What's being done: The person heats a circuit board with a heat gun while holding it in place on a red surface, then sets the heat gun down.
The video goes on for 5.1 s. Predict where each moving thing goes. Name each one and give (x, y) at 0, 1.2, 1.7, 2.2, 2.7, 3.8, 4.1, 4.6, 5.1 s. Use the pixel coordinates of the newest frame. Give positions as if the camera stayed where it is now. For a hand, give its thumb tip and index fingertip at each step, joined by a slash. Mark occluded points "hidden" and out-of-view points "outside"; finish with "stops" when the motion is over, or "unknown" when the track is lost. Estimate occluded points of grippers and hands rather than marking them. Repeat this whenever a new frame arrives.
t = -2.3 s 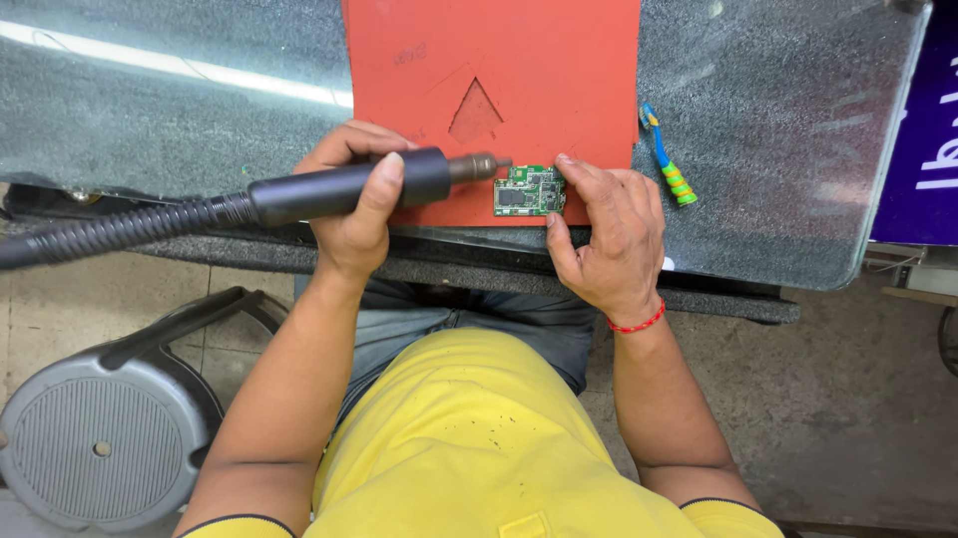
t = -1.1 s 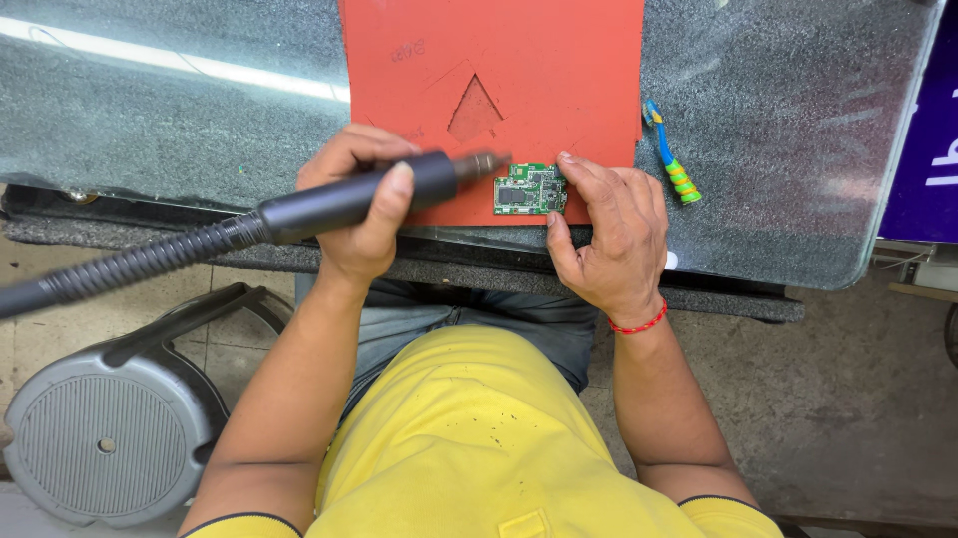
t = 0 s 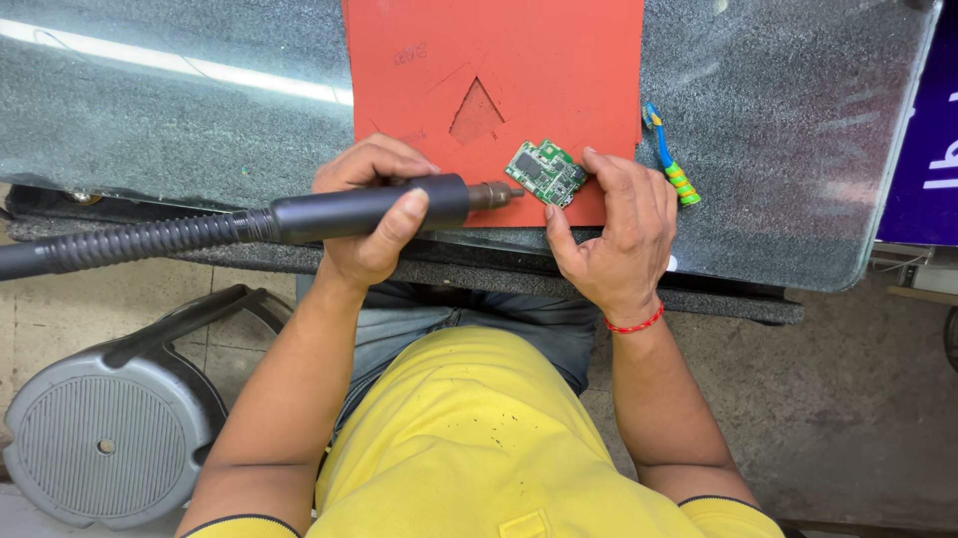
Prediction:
black heat gun with hose: (370, 209) (367, 197) (365, 207) (373, 206) (376, 204) (359, 185) (363, 188) (361, 194) (375, 203)
small green circuit board: (546, 173) (540, 179) (537, 190) (535, 184) (528, 184) stops
left hand: (420, 189)/(418, 171) (421, 181)/(410, 161) (412, 186)/(410, 167) (428, 200)/(424, 173) (427, 188)/(423, 163) (405, 165)/(404, 148) (411, 170)/(407, 147) (419, 185)/(416, 161) (420, 184)/(417, 157)
right hand: (554, 205)/(585, 153) (525, 222)/(577, 157) (522, 232)/(572, 168) (521, 229)/(566, 151) (518, 232)/(569, 137) (546, 217)/(568, 138) stops

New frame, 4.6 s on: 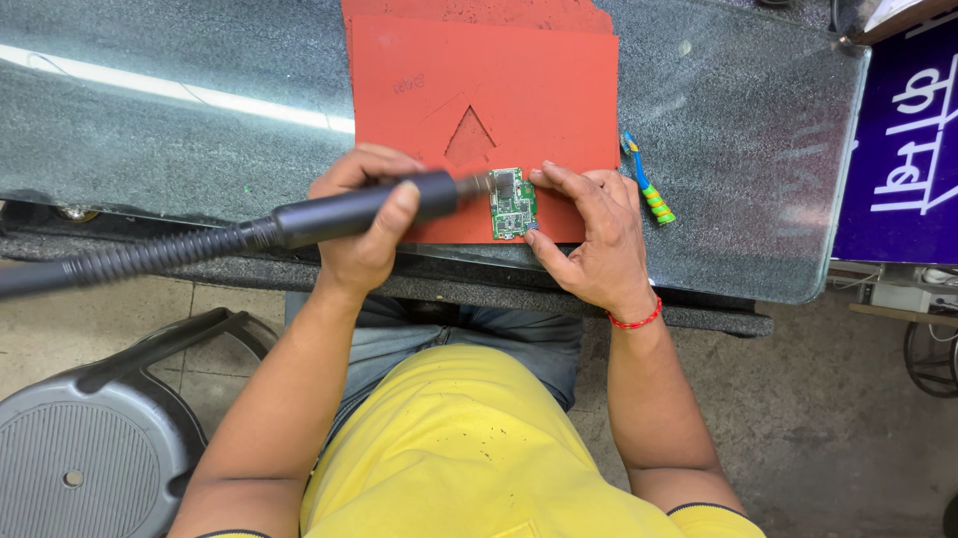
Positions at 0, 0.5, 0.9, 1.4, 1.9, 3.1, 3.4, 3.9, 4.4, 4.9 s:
left hand: (420, 201)/(416, 180) (421, 199)/(417, 177) (424, 200)/(418, 182) (422, 199)/(416, 179) (429, 193)/(417, 168) (434, 216)/(424, 181) (430, 210)/(420, 179) (424, 203)/(417, 182) stops
right hand: (531, 234)/(547, 165) (534, 238)/(551, 167) (532, 234)/(550, 164) (533, 233)/(553, 164) (532, 234)/(550, 165) (502, 248)/(552, 153) (509, 232)/(545, 150) (536, 241)/(537, 169) (538, 221)/(559, 160) (535, 222)/(557, 165)

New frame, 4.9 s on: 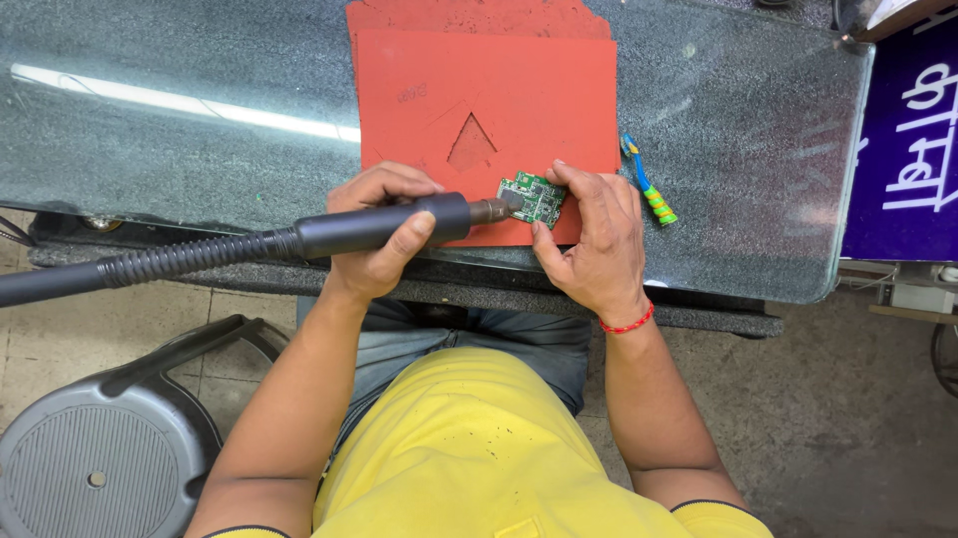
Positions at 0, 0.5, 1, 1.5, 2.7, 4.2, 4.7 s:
small green circuit board: (531, 200) (530, 201) (535, 194) (533, 190) (530, 197) (512, 195) (513, 196)
right hand: (539, 224)/(558, 167) (539, 226)/(559, 167) (546, 220)/(566, 165) (561, 213)/(567, 156) (499, 229)/(554, 142) (523, 237)/(560, 145) (533, 234)/(557, 145)

